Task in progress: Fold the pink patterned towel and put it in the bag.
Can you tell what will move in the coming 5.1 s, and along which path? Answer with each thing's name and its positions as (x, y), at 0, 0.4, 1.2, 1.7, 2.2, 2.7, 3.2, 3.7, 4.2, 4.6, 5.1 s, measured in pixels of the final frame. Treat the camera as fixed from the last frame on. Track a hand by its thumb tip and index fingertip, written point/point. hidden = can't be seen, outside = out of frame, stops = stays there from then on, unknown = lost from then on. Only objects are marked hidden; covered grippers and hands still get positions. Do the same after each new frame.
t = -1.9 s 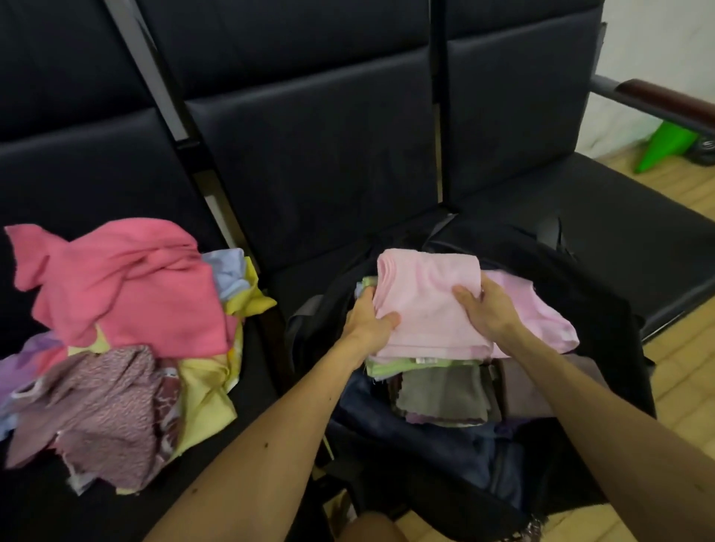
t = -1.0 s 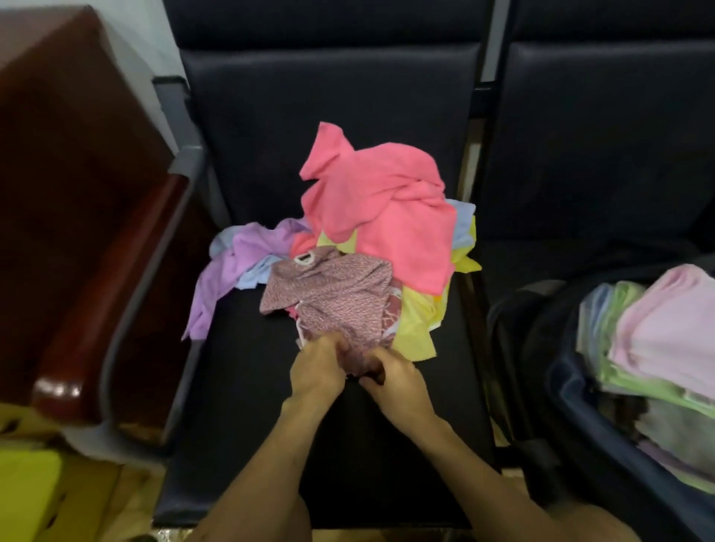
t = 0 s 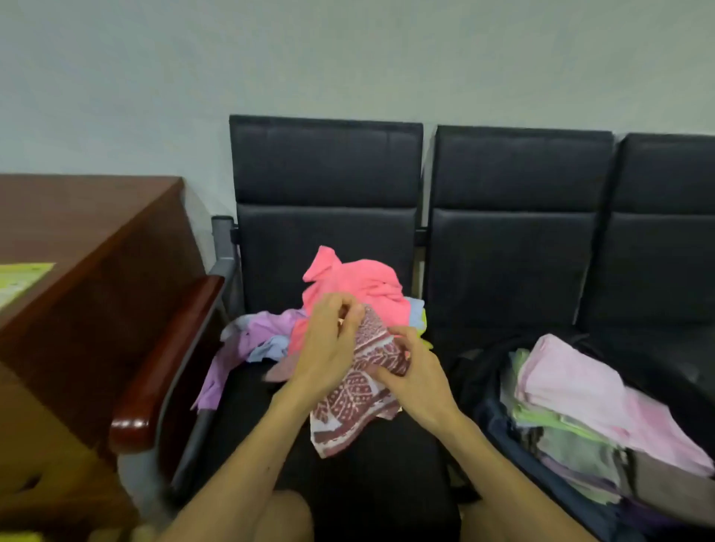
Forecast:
pink patterned towel: (355, 386) (352, 396) (505, 541) (506, 514) outside outside outside outside outside outside (396, 506)
left hand: (356, 308)/(358, 315) (343, 241)/(350, 258) (444, 344)/(494, 313) (393, 346)/(395, 330) (300, 377)/(302, 392) (270, 472)/(286, 475) (300, 497)/(314, 495) outside/(405, 528) outside/(409, 538) (381, 493)/(405, 495) (349, 309)/(375, 321)
right hand: (366, 368)/(384, 330) (411, 411)/(414, 344) (469, 325)/(512, 307) (661, 234)/outside (646, 385)/(670, 385) outside outside (415, 531)/(419, 529) (404, 533)/(394, 532) (423, 524)/(417, 528) (476, 365)/(448, 359)

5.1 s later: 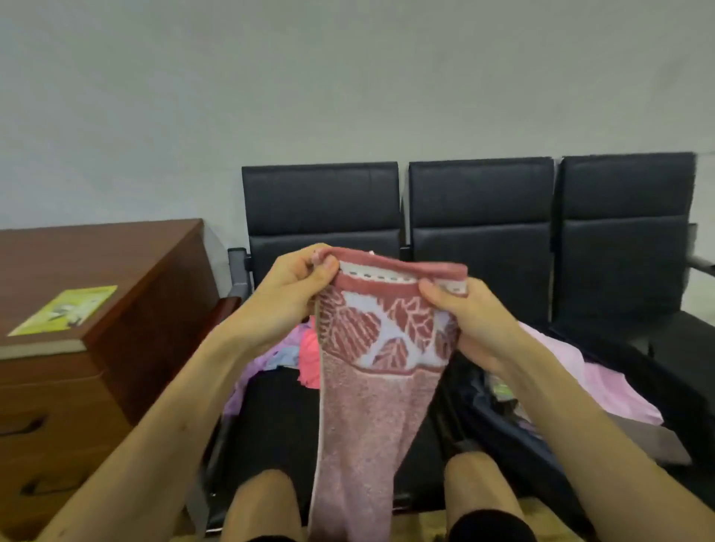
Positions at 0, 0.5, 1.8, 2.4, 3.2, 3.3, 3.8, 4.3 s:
pink patterned towel: (378, 380) (381, 351) (384, 382) (379, 378) (394, 386) (396, 385) (388, 392) (382, 398)
left hand: (339, 257)/(355, 268) (318, 172)/(333, 191) (359, 305)/(364, 311) (357, 300)/(354, 257) (352, 311)/(350, 302) (353, 314)/(348, 306) (351, 322)/(345, 320) (340, 287)/(337, 301)
right hand: (413, 285)/(402, 290) (420, 246)/(389, 270) (416, 304)/(406, 300) (423, 299)/(434, 298) (439, 312)/(442, 304) (439, 312)/(446, 312) (436, 315)/(452, 332) (406, 401)/(401, 393)

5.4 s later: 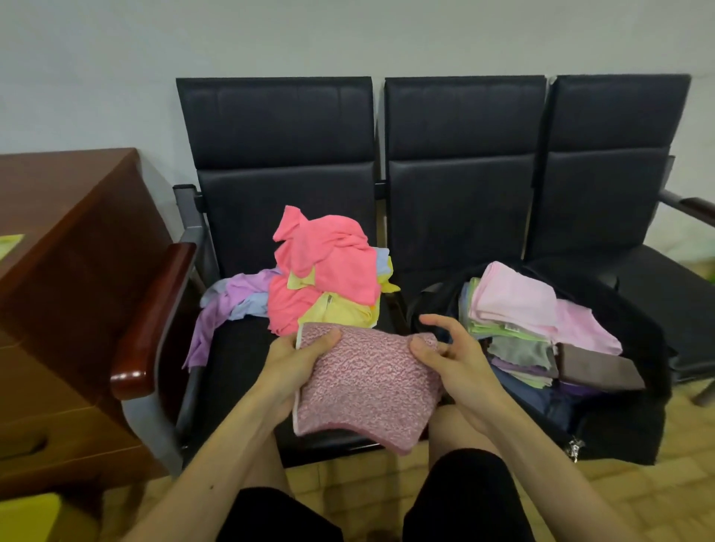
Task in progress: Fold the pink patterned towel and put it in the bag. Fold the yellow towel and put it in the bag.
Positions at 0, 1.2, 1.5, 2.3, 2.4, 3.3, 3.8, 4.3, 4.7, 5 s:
pink patterned towel: (366, 383) (352, 367) (364, 363) (569, 370) (598, 375) (587, 319) (597, 323) stops
pale yellow towel: (338, 313) (338, 313) (338, 313) (338, 313) (338, 313) (338, 313) (338, 313) (338, 313) (334, 323) (345, 338)
left hand: (341, 333)/(334, 334) (319, 337)/(305, 312) (328, 329)/(316, 317) (548, 367)/(509, 321) (572, 365)/(541, 304) (564, 337)/(562, 298) (462, 297)/(463, 293) (329, 343)/(327, 337) (319, 343)/(324, 344) (326, 320)/(329, 321)
right hand: (410, 344)/(414, 322) (403, 324)/(396, 314) (417, 330)/(414, 313) (602, 365)/(595, 357) (623, 373)/(627, 367) (599, 333)/(617, 330) (479, 313)/(493, 296) (351, 343)/(354, 326) (359, 343)/(355, 346) (345, 379)/(343, 381)

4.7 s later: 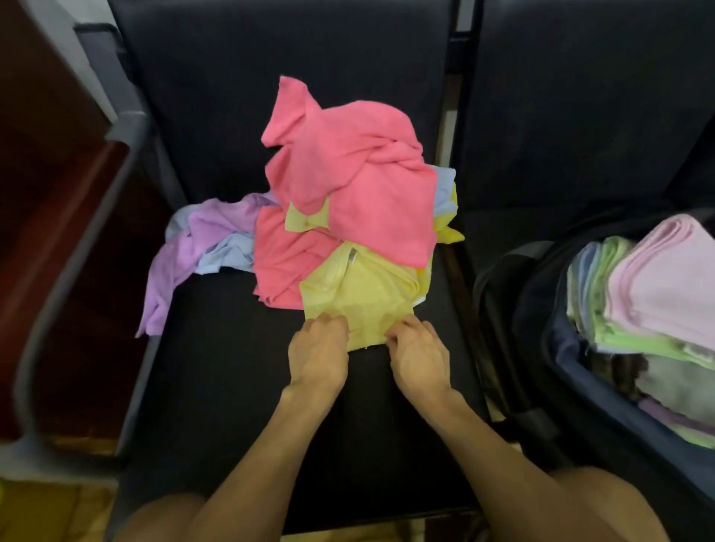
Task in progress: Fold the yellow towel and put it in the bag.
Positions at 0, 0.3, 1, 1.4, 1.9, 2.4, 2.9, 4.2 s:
pale yellow towel: (357, 296) (374, 334) outside hidden hidden hidden outside outside
left hand: (331, 332)/(339, 333) (343, 317)/(349, 318) unknown
right hand: (396, 335)/(389, 336) (371, 404)/(367, 405) unknown

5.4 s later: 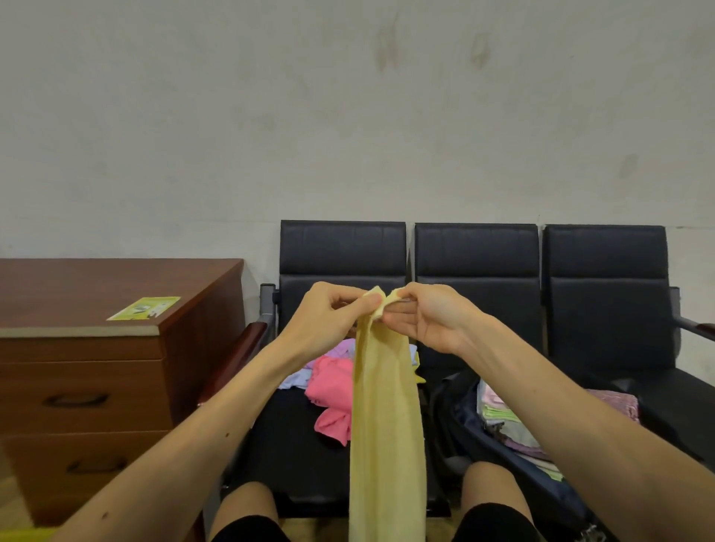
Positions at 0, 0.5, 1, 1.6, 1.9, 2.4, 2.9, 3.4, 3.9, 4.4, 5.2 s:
pale yellow towel: (387, 419) (373, 412) (352, 419) (356, 432) (363, 419) (368, 415) (359, 401) (367, 401) (351, 417) (369, 409) (354, 393)
left hand: (379, 297)/(386, 308) (363, 287)/(374, 297) (351, 318)/(358, 323) (330, 389)/(330, 391) (330, 378)/(329, 391) (348, 364)/(351, 372) (322, 363)/(325, 376) (351, 400)/(364, 428) (345, 372)/(355, 378) (353, 396)/(355, 395) (334, 347)/(331, 330)
right hand: (394, 296)/(380, 299) (389, 313)/(394, 304) (379, 364)/(377, 378) (402, 392)/(413, 385) (402, 386)/(405, 375) (380, 411)/(378, 415) (374, 353)/(352, 363) (389, 338)/(366, 344) (366, 394)/(351, 405) (389, 371)/(381, 373) (373, 357)/(376, 336)

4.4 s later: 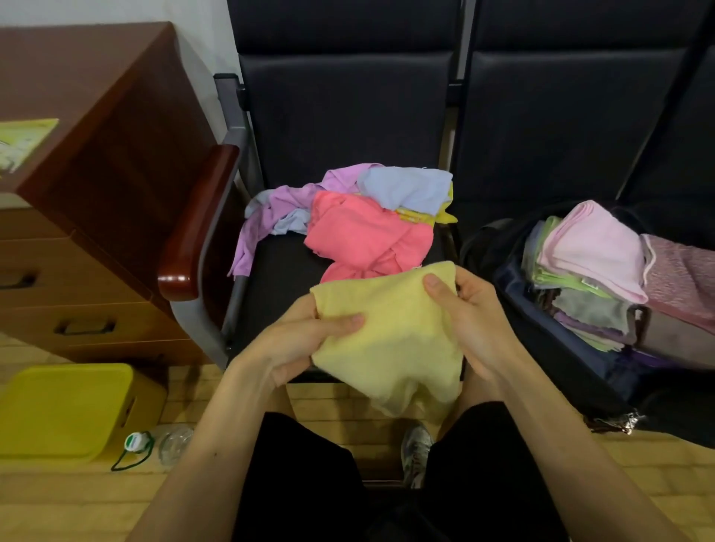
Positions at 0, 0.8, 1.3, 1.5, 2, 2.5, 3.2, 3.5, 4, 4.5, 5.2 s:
pale yellow towel: (391, 335) (367, 333) (376, 346) (379, 347) (369, 356) (385, 379) (371, 381) (426, 410) (427, 418) (382, 410) (358, 347)
left hand: (365, 322)/(368, 301) (328, 259)/(322, 215) (317, 243)/(319, 237) (298, 228)/(311, 225) (315, 263)/(318, 254) (342, 297)/(327, 292) (356, 241)/(362, 252) (314, 285)/(367, 297) (398, 382)/(406, 351) (360, 340)/(359, 331) (313, 313)/(334, 258)
right hand: (426, 275)/(412, 277) (403, 272)/(410, 225) (427, 251)/(427, 239) (425, 244)/(419, 239) (432, 270)/(443, 241) (455, 285)/(494, 313) (411, 403)/(398, 389) (437, 359)/(412, 351) (438, 363)/(427, 347) (422, 387)/(443, 349) (393, 329)/(389, 250)

